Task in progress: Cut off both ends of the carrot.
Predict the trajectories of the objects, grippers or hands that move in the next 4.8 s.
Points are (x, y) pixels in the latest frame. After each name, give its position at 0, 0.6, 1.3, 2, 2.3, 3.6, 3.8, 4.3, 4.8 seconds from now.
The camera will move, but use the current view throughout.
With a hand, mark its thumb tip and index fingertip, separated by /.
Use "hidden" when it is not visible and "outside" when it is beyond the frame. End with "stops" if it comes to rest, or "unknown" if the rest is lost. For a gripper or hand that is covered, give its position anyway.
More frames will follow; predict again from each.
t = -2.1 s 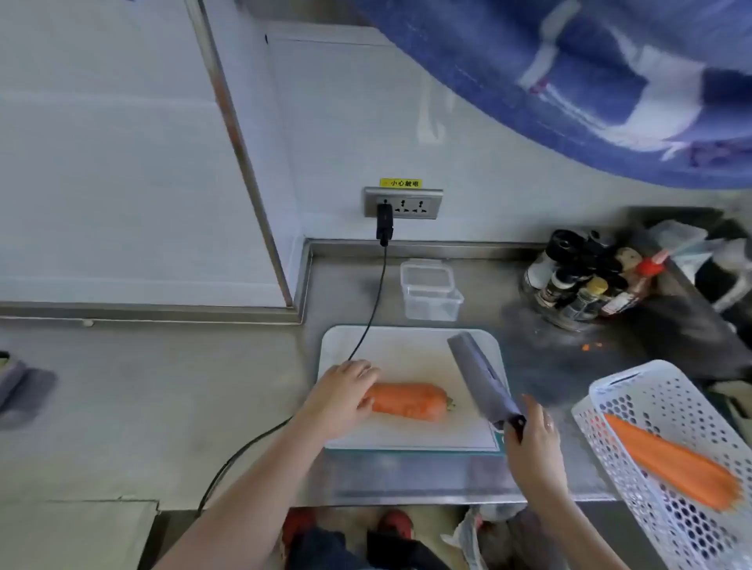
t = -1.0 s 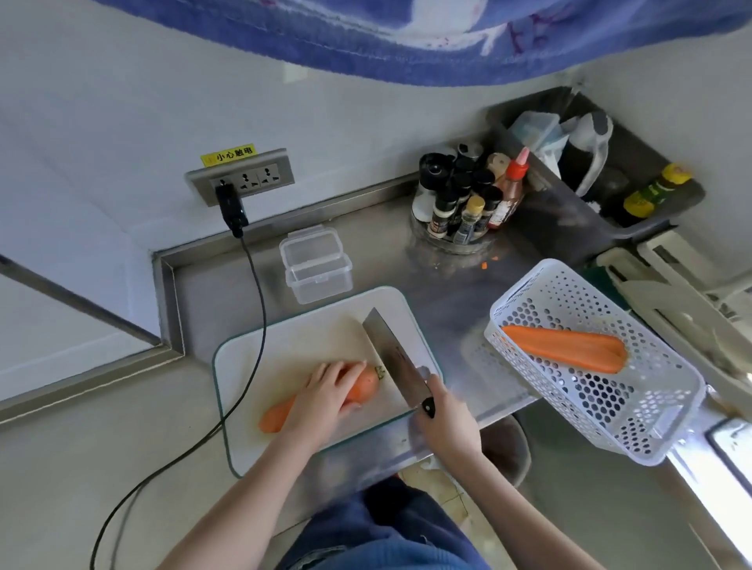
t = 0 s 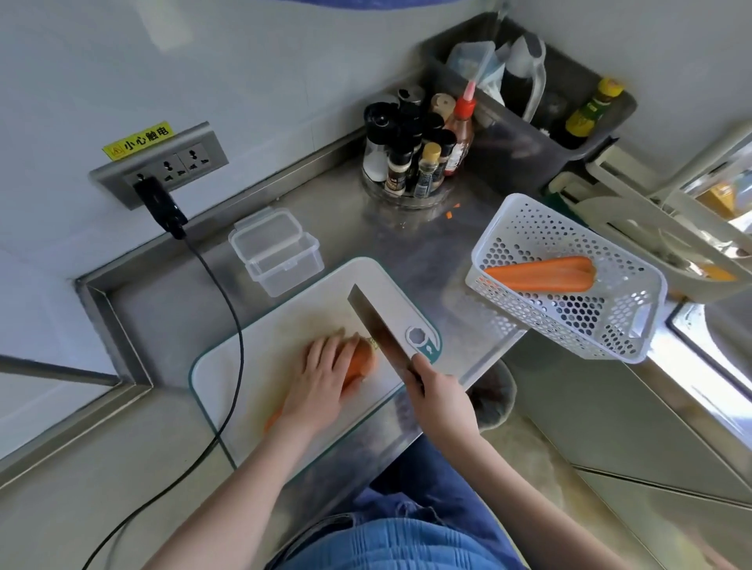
halved orange carrot: (325, 384) (332, 386) (330, 381) (330, 378) (339, 371) (325, 368) (327, 362) (336, 379) (330, 384)
left hand: (361, 369)/(348, 339) (364, 367)/(361, 351) (362, 364)/(361, 345) (362, 363)/(358, 347) (377, 356)/(379, 342) (348, 379)/(320, 353) (352, 368)/(320, 346) (348, 389)/(341, 353) (370, 365)/(365, 361)
right hand: (406, 370)/(417, 381) (395, 362)/(409, 373) (384, 361)/(394, 363) (427, 353)/(424, 333) (438, 388)/(442, 350) (421, 370)/(427, 365) (409, 373)/(416, 371) (401, 371)/(409, 378) (393, 373)/(406, 378)

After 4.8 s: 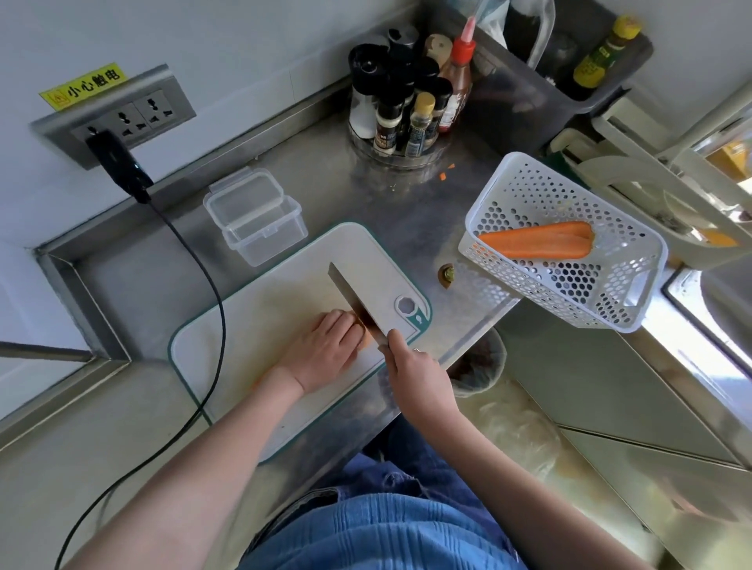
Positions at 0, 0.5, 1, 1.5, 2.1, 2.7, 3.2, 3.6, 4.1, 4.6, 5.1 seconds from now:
halved orange carrot: (316, 357) (322, 348) (327, 346) (329, 345) (325, 343) (324, 345) (324, 339) (320, 340) (301, 348) (301, 348) (314, 349)
left hand: (358, 337)/(353, 333) (360, 332)/(356, 324) (361, 333)/(354, 327) (361, 333)/(355, 322) (363, 332)/(356, 319) (358, 333)/(359, 322) (358, 327)/(359, 321) (349, 323)/(347, 316) (325, 265)/(326, 268) (322, 263)/(317, 276) (337, 363)/(313, 330)
right hand: (381, 346)/(394, 350) (386, 355)/(391, 347) (393, 364)/(392, 352) (392, 359)/(388, 339) (379, 373)/(385, 347) (395, 352)/(382, 315) (388, 352)/(374, 319) (377, 340)/(366, 311) (379, 344)/(367, 306) (375, 343)/(369, 318) (376, 334)/(369, 292)

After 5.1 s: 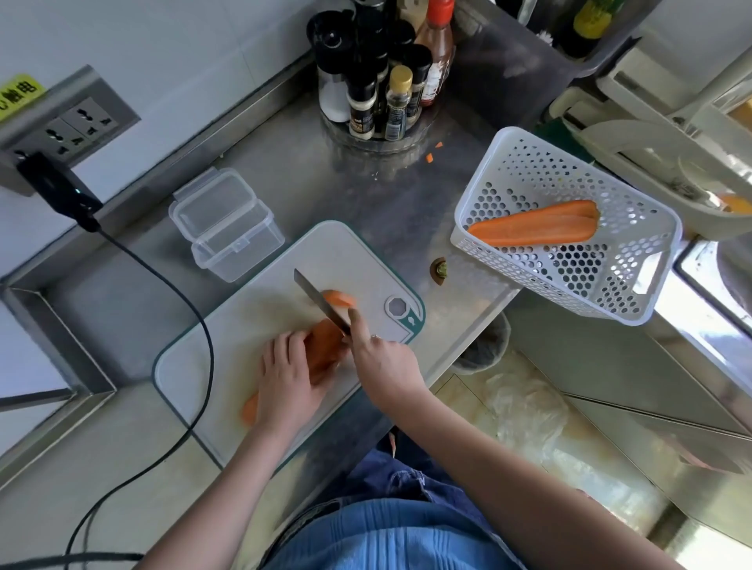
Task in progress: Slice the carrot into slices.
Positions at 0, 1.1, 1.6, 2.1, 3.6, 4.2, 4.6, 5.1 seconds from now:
halved orange carrot: (302, 365) (302, 370) (285, 356) (284, 358) (268, 368) stops
left hand: (329, 373)/(301, 342) (296, 294)/(299, 271) (324, 344)/(311, 306) (316, 323)/(317, 317) (270, 274)/(274, 280) (300, 336)/(283, 333) (303, 350)/(283, 332) (301, 346)/(282, 338)
right hand: (366, 344)/(355, 299) (401, 321)/(410, 328) (361, 317)/(370, 318) (358, 337)/(344, 317) (350, 349)/(339, 315) (369, 330)/(348, 304) (338, 335)/(328, 320) (341, 343)/(320, 323)

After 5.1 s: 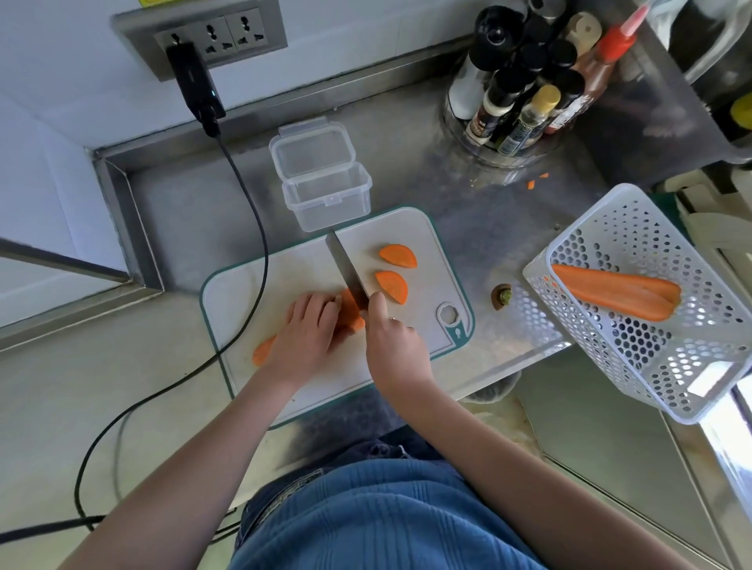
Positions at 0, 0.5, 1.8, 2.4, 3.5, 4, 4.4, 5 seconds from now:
halved orange carrot: (310, 329) (308, 332) (302, 337) (302, 338) (283, 342) (283, 342) (293, 341) (319, 336)
left hand: (349, 317)/(332, 303) (340, 312)/(332, 306) (323, 317)/(317, 322) (335, 334)/(335, 320) (300, 234)/(308, 258) (292, 242)/(301, 260) (330, 324)/(309, 318) (352, 329)/(342, 308)
right hand: (389, 329)/(375, 302) (383, 333)/(370, 298) (386, 318)/(385, 303) (368, 325)/(365, 311) (374, 373)/(364, 321) (367, 364)/(359, 325) (382, 306)/(391, 296) (380, 321)/(384, 310)

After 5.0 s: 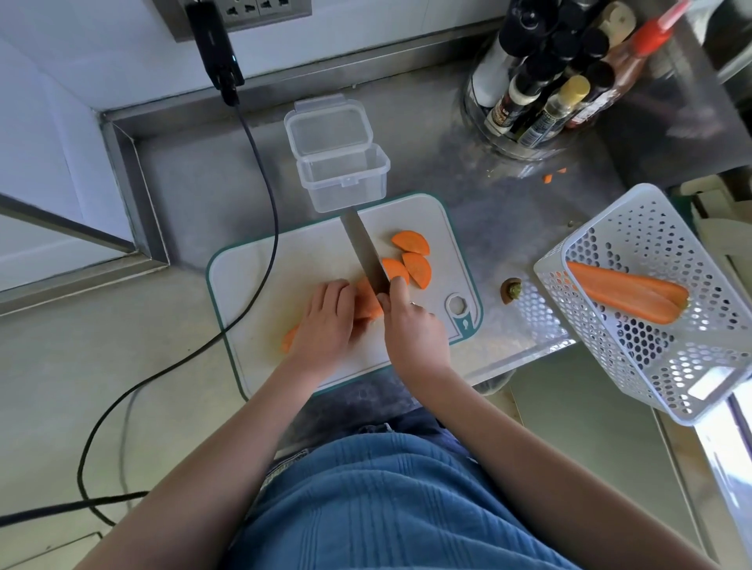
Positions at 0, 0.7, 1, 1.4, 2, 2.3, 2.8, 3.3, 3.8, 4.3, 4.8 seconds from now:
halved orange carrot: (334, 319) (335, 314) (335, 314) (335, 314) (335, 314) (341, 327) (329, 333) (324, 320) (319, 316) (319, 328) (325, 329)
left hand: (361, 314)/(351, 293) (359, 267)/(350, 280) (352, 236)/(350, 254) (345, 238)/(340, 248) (353, 229)/(351, 252) (353, 330)/(346, 319) (349, 329)/(351, 313) (349, 325)/(358, 307) (350, 324)/(357, 303) (354, 327)/(348, 313) (352, 316)/(342, 309)
right hand: (390, 308)/(395, 297) (400, 315)/(390, 290) (398, 351)/(391, 310) (397, 335)/(389, 291) (387, 302)/(381, 285) (391, 287)/(397, 286) (378, 310)/(379, 294) (390, 320)/(376, 288) (379, 334)/(373, 307) (396, 320)/(387, 285) (380, 312)/(383, 289)

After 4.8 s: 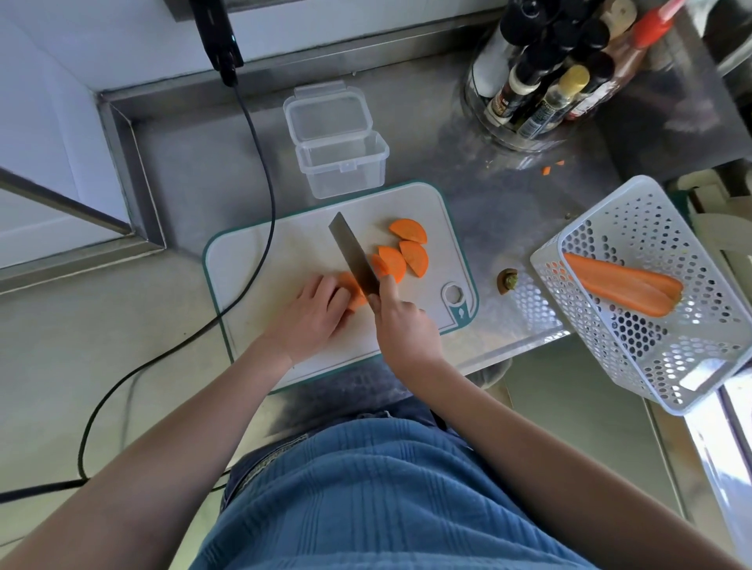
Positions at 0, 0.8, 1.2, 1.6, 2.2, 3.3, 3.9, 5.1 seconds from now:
left hand: (348, 303)/(339, 295) (346, 297)/(337, 298) (323, 223)/(325, 252) (321, 229)/(319, 237) (338, 265)/(321, 275) (341, 306)/(345, 297) (330, 210)/(318, 237) (332, 311)/(311, 299)
right hand: (376, 298)/(380, 276) (378, 327)/(381, 303) (387, 314)/(377, 290) (385, 319)/(368, 289) (384, 308)/(373, 283) (386, 313)/(378, 280) (389, 323)/(375, 282) (393, 292)/(399, 271)

